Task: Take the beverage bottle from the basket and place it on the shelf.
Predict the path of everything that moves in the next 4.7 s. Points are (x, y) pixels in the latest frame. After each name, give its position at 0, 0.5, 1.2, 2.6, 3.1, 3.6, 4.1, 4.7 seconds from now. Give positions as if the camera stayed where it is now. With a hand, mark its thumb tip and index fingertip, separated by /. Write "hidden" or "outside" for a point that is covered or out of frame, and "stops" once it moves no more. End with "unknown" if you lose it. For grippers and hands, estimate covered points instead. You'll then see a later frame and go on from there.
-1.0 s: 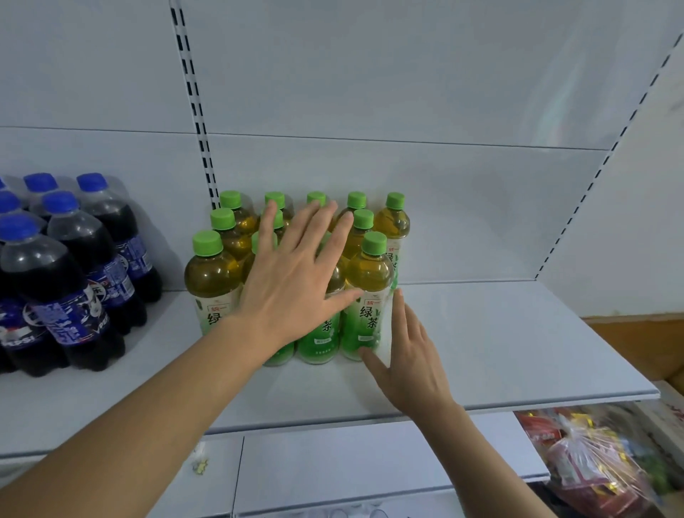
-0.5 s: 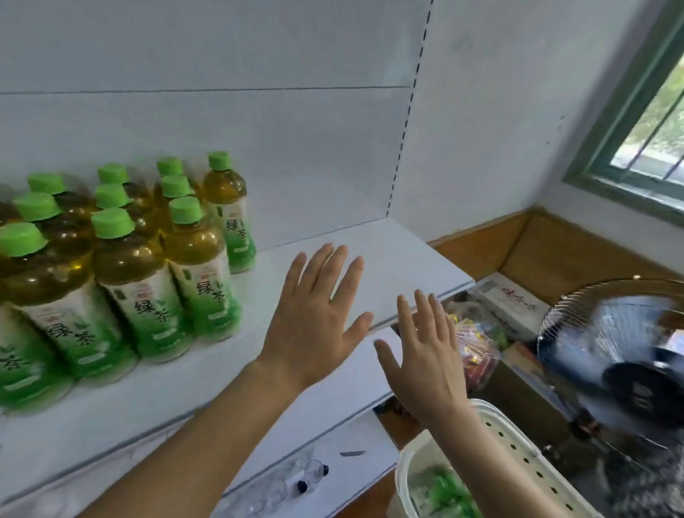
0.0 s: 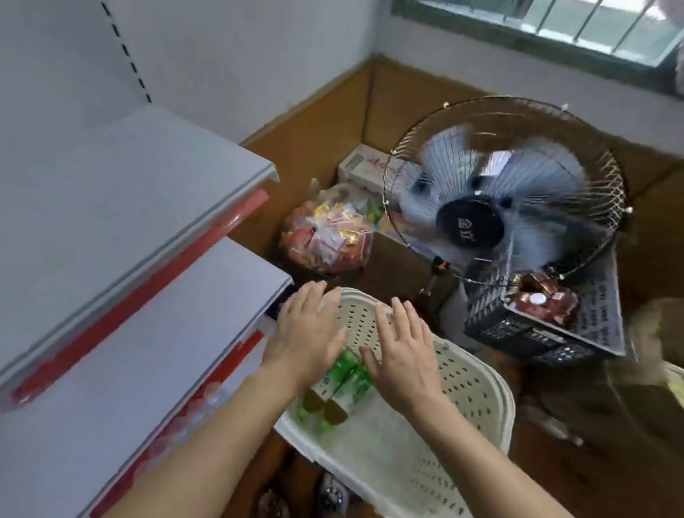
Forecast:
green tea bottle: (326, 382) (326, 382) (335, 380) (354, 329) (241, 246) outside outside outside
green tea bottle: (346, 397) (346, 397) (353, 402) (395, 358) (318, 268) outside outside outside
left hand: (347, 327)/(336, 288) (336, 378)/(328, 351) (326, 395)/(318, 379) (367, 332)/(353, 283) (241, 168)/(214, 158) outside outside outside
right hand: (361, 344)/(379, 309) (361, 396)/(378, 370) (364, 417)/(354, 389) (399, 376)/(400, 354) (327, 281)/(333, 235) outside outside outside

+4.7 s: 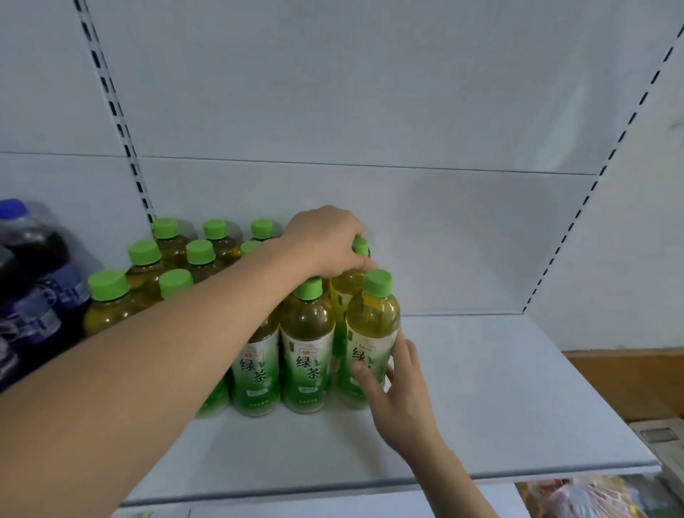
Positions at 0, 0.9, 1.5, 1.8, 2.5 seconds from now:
left hand: (377, 266)/(345, 252) (368, 265)/(361, 251) (365, 263)/(361, 241) (367, 261)/(364, 248) (346, 244)/(333, 208)
right hand: (355, 366)/(378, 317) (352, 383)/(382, 330) (349, 391)/(377, 343) (353, 395)/(370, 353) (353, 387)/(381, 338)

